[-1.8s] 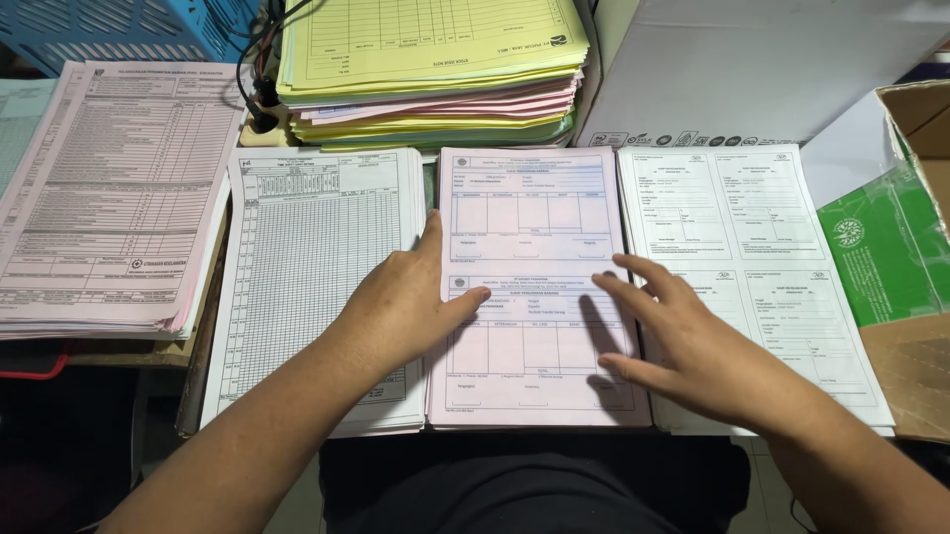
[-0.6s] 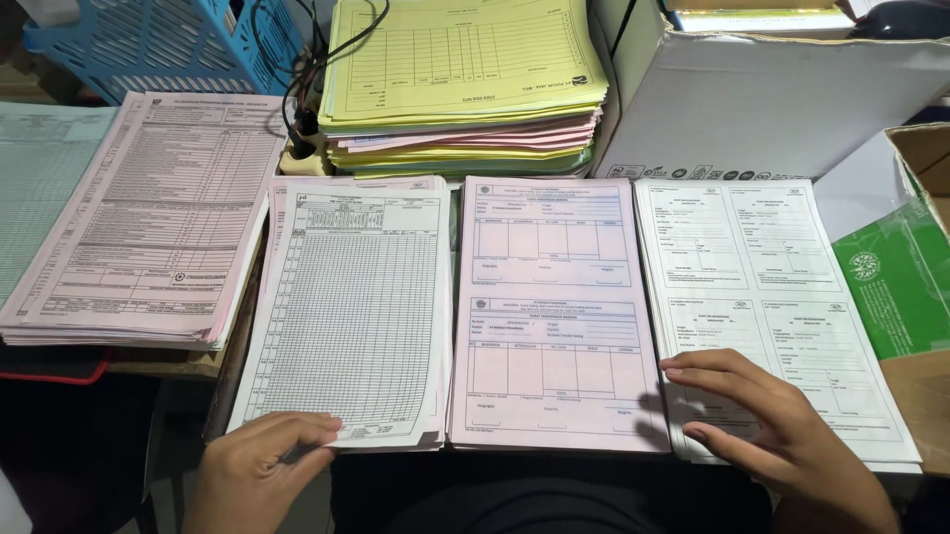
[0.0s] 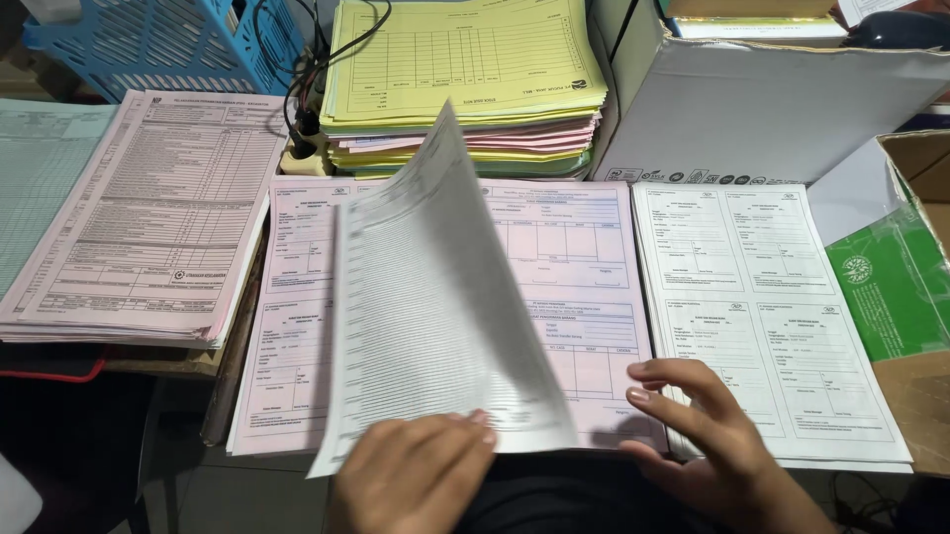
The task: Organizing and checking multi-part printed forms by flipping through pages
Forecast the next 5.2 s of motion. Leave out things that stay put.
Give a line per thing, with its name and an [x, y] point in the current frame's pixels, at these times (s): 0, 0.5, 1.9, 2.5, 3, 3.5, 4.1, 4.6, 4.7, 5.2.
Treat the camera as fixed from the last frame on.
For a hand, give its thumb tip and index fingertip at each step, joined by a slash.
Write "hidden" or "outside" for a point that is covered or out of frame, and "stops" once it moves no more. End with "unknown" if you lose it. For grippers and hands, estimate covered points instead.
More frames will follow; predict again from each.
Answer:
white grid form sheet: [433, 311] [701, 316] [741, 310] stops
pink four-panel form sheet: [309, 309] [309, 309] [344, 296] [493, 302] [552, 306] [555, 306] [549, 291] stops
left hand: [504, 440]/[499, 439] [454, 426]/[463, 411] [335, 431]/[341, 411] [564, 461]/[570, 452] [613, 446]/[613, 431] [574, 467]/[583, 447] [461, 467]/[474, 408] [348, 426]/[348, 392] [347, 420]/[346, 396] [391, 407]/[395, 404]
right hand: [625, 446]/[636, 396] [858, 434]/[858, 416] [729, 386]/[734, 341] [718, 372]/[720, 332] [715, 371]/[719, 331] [714, 370]/[719, 331] [719, 377]/[719, 335] [737, 388]/[721, 334] [738, 388]/[726, 333] [703, 395]/[696, 356]

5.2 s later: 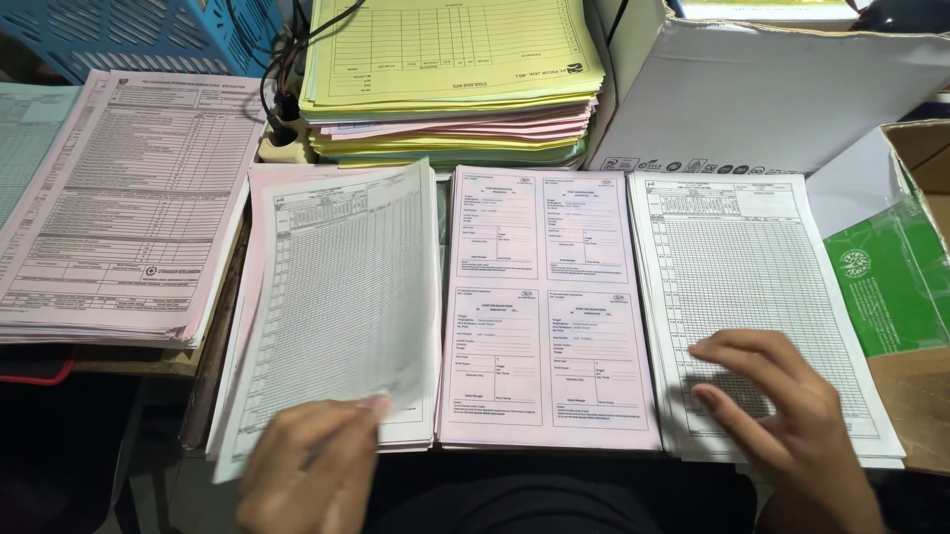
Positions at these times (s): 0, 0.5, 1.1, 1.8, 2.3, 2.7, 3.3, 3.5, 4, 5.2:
white grid form sheet: [338, 304] [525, 310] [494, 314] [770, 284] [739, 307] [743, 304] [737, 312] stops
pink sheet with faint print: [255, 282] [255, 282] [255, 282] [255, 282] [255, 282] [255, 282] [255, 282] [255, 282] [255, 282] [344, 307]
left hand: [381, 410]/[386, 407] [571, 482]/[564, 456] [497, 471]/[523, 451] [514, 450]/[525, 412] [513, 450]/[516, 415] [515, 451]/[519, 413] [514, 450]/[516, 415] [514, 450]/[519, 411] [511, 453]/[517, 414] [333, 421]/[332, 415]
right hand: [702, 393]/[696, 352] [740, 408]/[716, 385] [590, 486]/[573, 437] [905, 425]/[899, 395] [854, 422]/[799, 394] [683, 469]/[667, 383] [669, 409]/[677, 384] [670, 406]/[674, 384] [671, 388]/[677, 374] [682, 395]/[672, 371]

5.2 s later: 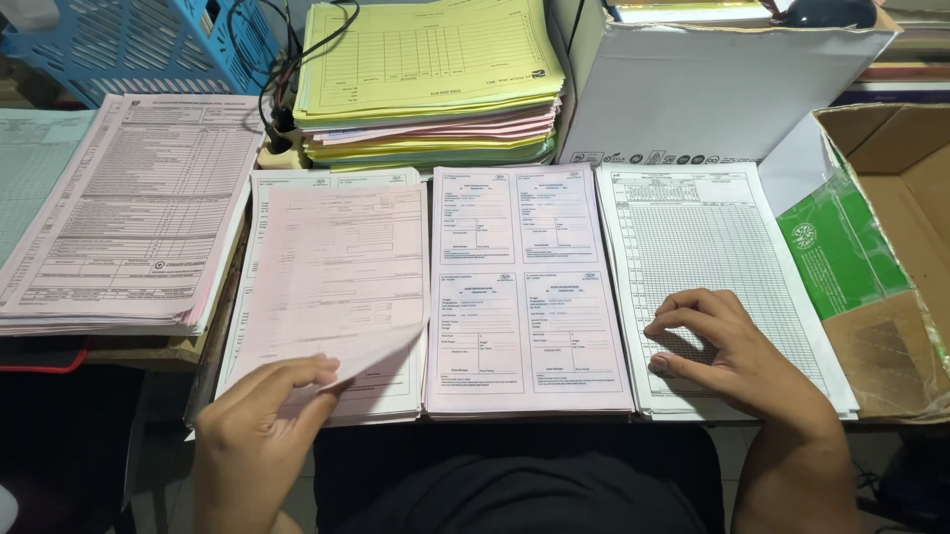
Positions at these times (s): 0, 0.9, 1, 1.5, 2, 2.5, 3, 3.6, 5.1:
pink sheet with faint print: [338, 282] [517, 289] [515, 287] [525, 282] stops
white four-panel form sheet: [378, 389] [378, 389] [378, 389] [378, 389] [378, 389] [378, 389] [378, 389] [378, 389] [378, 294]
left hand: [330, 387]/[329, 379] [562, 413]/[575, 399] [564, 408]/[577, 399] [566, 420]/[560, 379] [563, 416]/[550, 372] [552, 423]/[521, 370] [498, 423]/[485, 369] [495, 425]/[489, 382] [447, 404]/[451, 409]
right hand: [656, 362]/[647, 342] [664, 342]/[655, 332] [662, 344]/[654, 334] [665, 343]/[656, 333] [644, 209]/[618, 191] [608, 183]/[580, 175] [622, 188]/[579, 173] [668, 307]/[649, 224] [630, 367]/[636, 315]

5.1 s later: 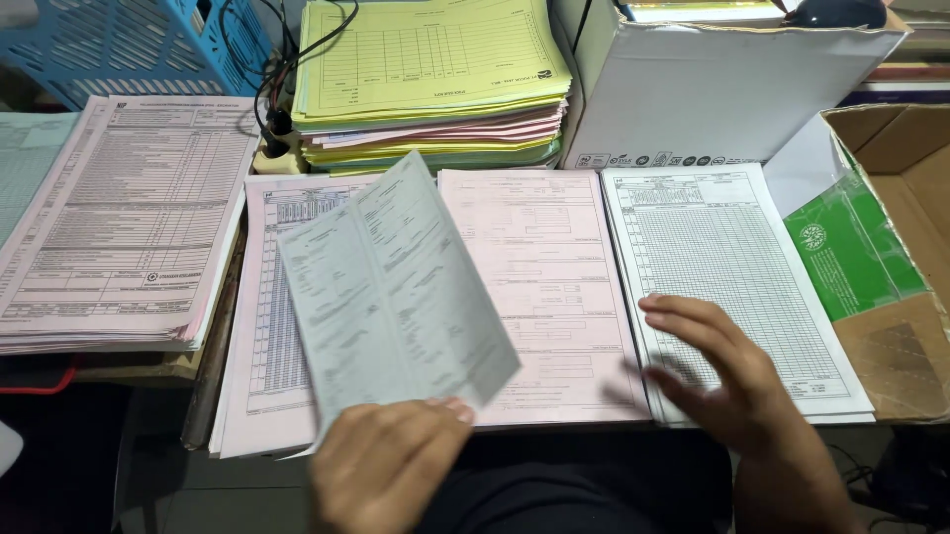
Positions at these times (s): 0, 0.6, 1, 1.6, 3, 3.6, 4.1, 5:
white four-panel form sheet: [389, 304] [559, 295] [696, 278] [708, 273] stops
pink form sheet with blue grid: [270, 311] [270, 311] [270, 311] [270, 311] [335, 296] [335, 299] [350, 295] [529, 289]
left hand: [466, 419]/[469, 423] [607, 433]/[605, 433] [519, 426]/[530, 389] [518, 422]/[531, 390] [375, 436]/[378, 370] [327, 416]/[348, 371] [379, 399]/[413, 369] [575, 415]/[591, 403]
right hand: [644, 373]/[651, 320] [674, 416]/[656, 412] [825, 375]/[827, 374] [752, 379]/[720, 343] [734, 347]/[704, 329] [724, 343]/[691, 330] [709, 343]/[689, 330] [709, 346]/[690, 329]

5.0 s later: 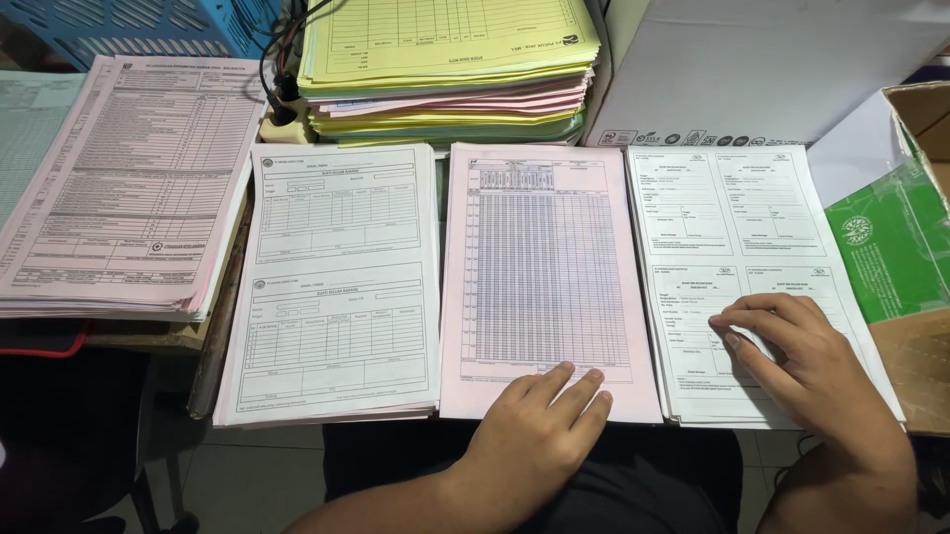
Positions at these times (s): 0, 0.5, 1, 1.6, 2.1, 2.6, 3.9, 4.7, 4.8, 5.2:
white two-table form sheet: [338, 273] [338, 273] [338, 273] [331, 277] [435, 268] [681, 272] [746, 272] stops
pink form sheet with dark grid: hidden hidden hidden hidden [336, 277] [336, 277] [336, 277] [338, 274] [338, 275] [397, 259]
left hand: [584, 408]/[602, 398] [582, 430]/[583, 367] [383, 424]/[384, 368] [358, 407]/[360, 388] [492, 428]/[502, 407] [562, 425]/[549, 405] [353, 422]/[353, 361] [342, 402]/[347, 397] [344, 396]/[357, 388] [410, 396]/[447, 372]
right hand: [733, 343]/[713, 324] [733, 342]/[712, 323] [732, 345]/[713, 326] [729, 344]/[709, 324] [700, 359]/[701, 304] [802, 379]/[764, 351] [718, 356]/[727, 310] [722, 362]/[733, 311] [724, 363]/[733, 311] [711, 338]/[727, 285]

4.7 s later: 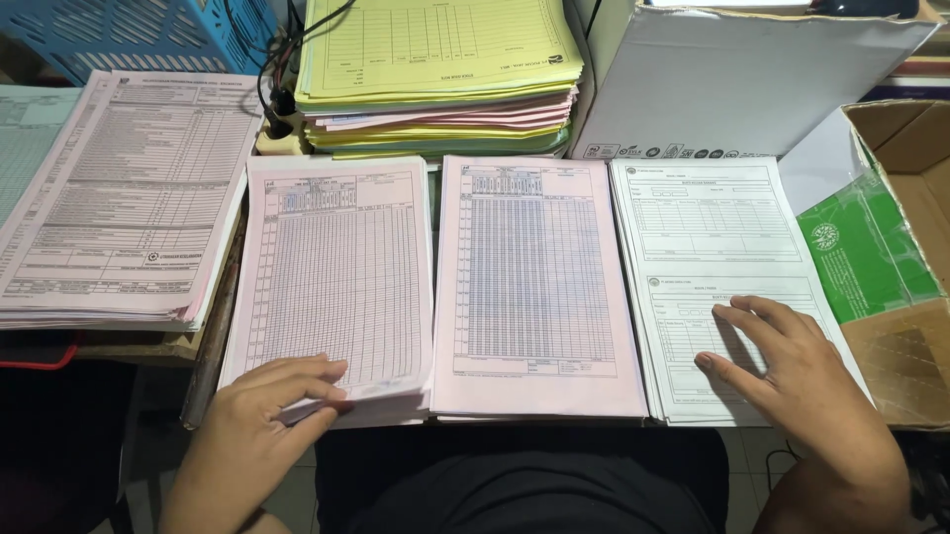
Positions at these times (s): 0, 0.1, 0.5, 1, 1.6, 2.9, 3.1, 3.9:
pink form sheet with dark grid: [335, 282] [335, 282] [396, 265] [508, 280] [513, 283] [539, 277] stops
left hand: [338, 409]/[343, 403] [340, 403]/[353, 395] [408, 398]/[443, 374] [539, 401]/[554, 383] [541, 425]/[548, 414] [504, 398]/[458, 315] [505, 399]/[460, 314] [502, 411]/[459, 320]
right hand: [706, 365]/[715, 315] [707, 365]/[715, 315] [695, 340]/[708, 289] [517, 512]/[521, 514] [581, 408]/[568, 399] [617, 387]/[622, 335] [613, 386]/[620, 335] [608, 409]/[610, 340]

